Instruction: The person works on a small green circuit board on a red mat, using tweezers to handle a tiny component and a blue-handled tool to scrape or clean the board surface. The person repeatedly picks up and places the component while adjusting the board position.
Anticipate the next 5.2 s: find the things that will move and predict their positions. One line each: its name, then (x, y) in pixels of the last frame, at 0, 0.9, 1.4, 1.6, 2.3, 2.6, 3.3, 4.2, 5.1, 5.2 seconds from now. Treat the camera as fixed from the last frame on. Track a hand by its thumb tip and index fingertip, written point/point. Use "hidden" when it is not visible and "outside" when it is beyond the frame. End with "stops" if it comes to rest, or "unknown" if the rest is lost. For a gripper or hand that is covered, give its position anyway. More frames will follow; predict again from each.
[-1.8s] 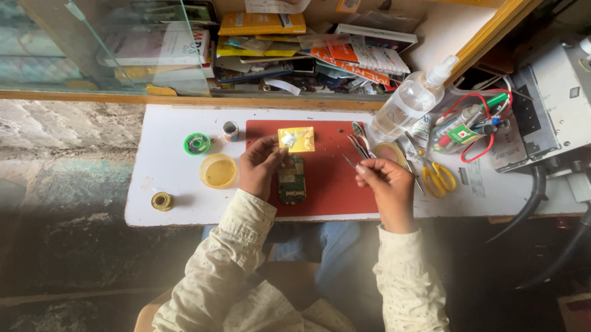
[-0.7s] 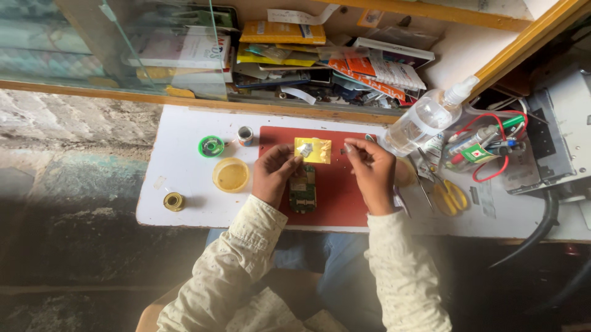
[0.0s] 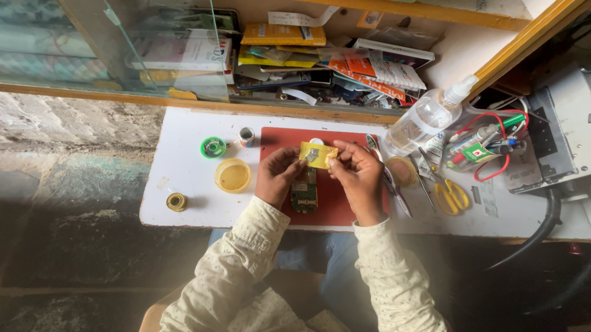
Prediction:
green circuit board: (304, 190) (304, 190) (304, 190) (304, 190) (304, 190) (304, 190) (304, 190) (304, 190) (314, 201) (314, 201)
small yellow plastic packet: (319, 155) (323, 146) (351, 188) (356, 193) (353, 190) (355, 191) (337, 186) (322, 189) (345, 177) (345, 177)
left hand: (297, 158)/(299, 150) (307, 152)/(310, 151) (330, 179)/(329, 180) (334, 184)/(332, 185) (332, 183)/(330, 186) (334, 182)/(331, 184) (317, 176)/(315, 181) (308, 178)/(307, 181) (316, 209)/(307, 181) (315, 209)/(308, 184)
right hand: (326, 157)/(328, 141) (334, 161)/(347, 160) (345, 183)/(346, 177) (346, 188)/(346, 182) (351, 192)/(352, 188) (352, 191)/(351, 185) (361, 184)/(360, 181) (347, 188)/(368, 175) (356, 183)/(359, 176) (353, 187)/(355, 182)

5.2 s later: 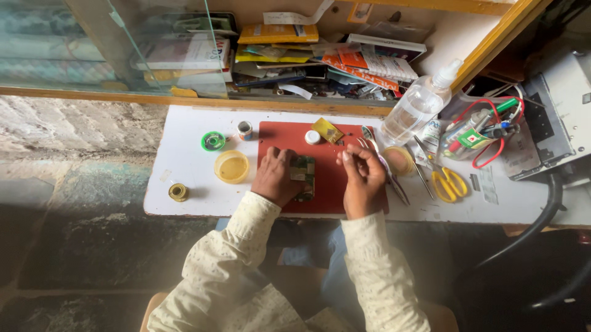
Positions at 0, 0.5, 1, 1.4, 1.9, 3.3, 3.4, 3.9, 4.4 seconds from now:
green circuit board: (302, 177) (310, 171) (320, 170) (319, 147) (320, 148) (315, 148) stops
tiny square metal component: (344, 153) (339, 173) (348, 170) (355, 168) (352, 168) (335, 173) stops
left hand: (304, 187)/(295, 157) (322, 188)/(289, 153) (319, 176)/(311, 168) (314, 150)/(316, 145) (314, 151)/(320, 140) (320, 159)/(316, 141) (321, 160)/(317, 144) (320, 163)/(315, 148) (324, 163)/(316, 154)
right hand: (345, 156)/(347, 149) (341, 173)/(343, 167) (351, 174)/(353, 168) (363, 170)/(365, 164) (365, 172)/(362, 161) (368, 176)/(369, 169) (391, 185)/(392, 178) (370, 167)/(372, 161) (372, 167)/(373, 162)

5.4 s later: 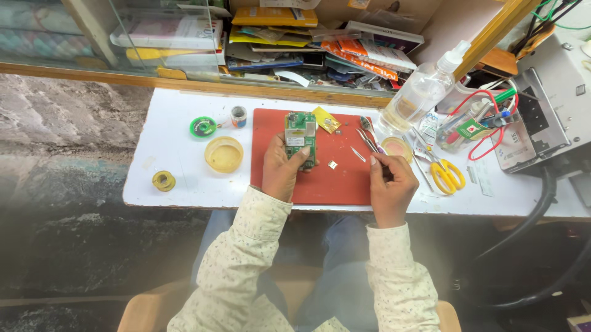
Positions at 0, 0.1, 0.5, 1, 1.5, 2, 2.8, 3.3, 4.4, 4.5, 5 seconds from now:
green circuit board: (300, 139) (303, 139) (307, 136) (232, 142) (178, 200) (251, 224) (302, 170) (311, 168) (315, 172) (316, 173) (320, 171)
tiny square metal component: (332, 165) (332, 165) (332, 165) (332, 165) (332, 165) (333, 163) (339, 154) (345, 164) stops
short flat grey metal blade: (472, 174) (472, 174) (472, 174) (472, 174) (472, 174) (472, 174) (472, 174) (472, 174) (476, 194) (476, 196) (473, 203)
left hand: (307, 149)/(300, 135) (305, 150)/(302, 134) (306, 151)/(305, 131) (239, 162)/(224, 135) (191, 215)/(168, 199) (256, 240)/(241, 220) (296, 180)/(295, 156) (302, 176)/(299, 160) (309, 190)/(294, 169) (309, 191)/(295, 171) (311, 189)/(301, 167)
right hand: (373, 158)/(375, 155) (373, 158)/(375, 155) (370, 155)/(373, 151) (373, 160)/(375, 155) (367, 164)/(369, 159) (332, 166)/(337, 163) (340, 156)/(343, 158) (360, 159)/(363, 156) (475, 208)/(481, 202) (476, 206)/(484, 204) (479, 207)/(485, 212)

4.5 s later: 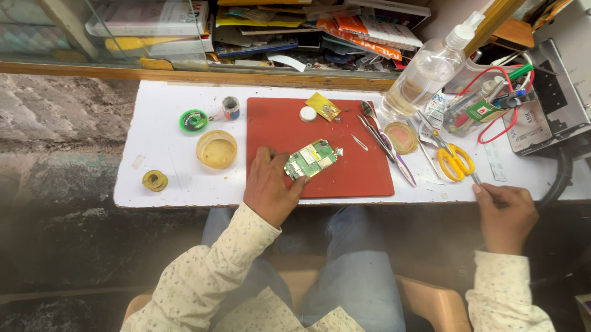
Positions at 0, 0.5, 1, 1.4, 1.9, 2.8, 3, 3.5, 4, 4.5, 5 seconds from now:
short flat grey metal blade: (477, 180) (474, 188) (324, 170) (319, 171) (317, 171) (318, 169) (318, 169) (317, 171) (316, 174) (319, 169) (316, 173)
right hand: (477, 189)/(485, 187) (480, 190)/(486, 196) (332, 180)/(334, 171) (327, 182)/(327, 172) stops

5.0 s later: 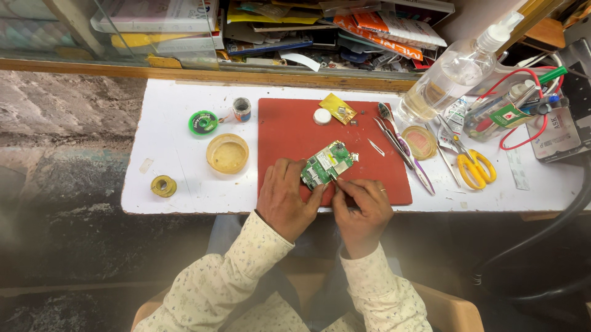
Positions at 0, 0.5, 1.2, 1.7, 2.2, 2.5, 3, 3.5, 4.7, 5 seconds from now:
green circuit board: (327, 165) (325, 165) (310, 170) (303, 174) (312, 170) (318, 168) (325, 167) (328, 169) stops
short flat grey metal blade: (334, 181) (433, 155) (541, 149) hidden hidden hidden hidden hidden hidden hidden
blue-handled scraper tool: (547, 101) (547, 101) (547, 101) (526, 108) (443, 185) (383, 242) (389, 201) (356, 207) stops
left hand: (320, 187)/(307, 163) (317, 186)/(303, 160) (291, 187)/(286, 163) (288, 194)/(281, 163) (302, 188)/(287, 156) (310, 186)/(295, 159) (317, 187)/(301, 160) (320, 189)/(311, 167) stops
right hand: (340, 187)/(341, 178) (435, 166)/(441, 162) (534, 157)/(542, 153) (524, 113)/(531, 115) unknown

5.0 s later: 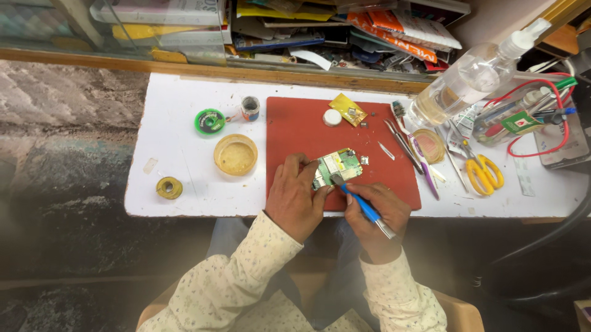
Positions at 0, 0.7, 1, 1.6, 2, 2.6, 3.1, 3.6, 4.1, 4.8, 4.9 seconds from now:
green circuit board: (336, 168) (331, 167) (330, 167) (319, 161) stops
blue-handled scraper tool: (364, 207) (386, 205) (377, 204) (367, 200) (355, 193) (356, 191) (353, 188) (355, 187) (357, 185) (369, 191) (357, 185)
left hand: (326, 190)/(317, 162) (337, 192)/(313, 155) (319, 191)/(315, 165) (326, 195)/(326, 181) stops
right hand: (352, 196)/(353, 184) (371, 193)/(371, 184) (364, 197)/(370, 186) (354, 192)/(359, 180) (345, 183)/(347, 171) (345, 182)/(345, 169) (342, 181)/(343, 169) (343, 181)/(343, 168) (347, 180)/(347, 168) stops

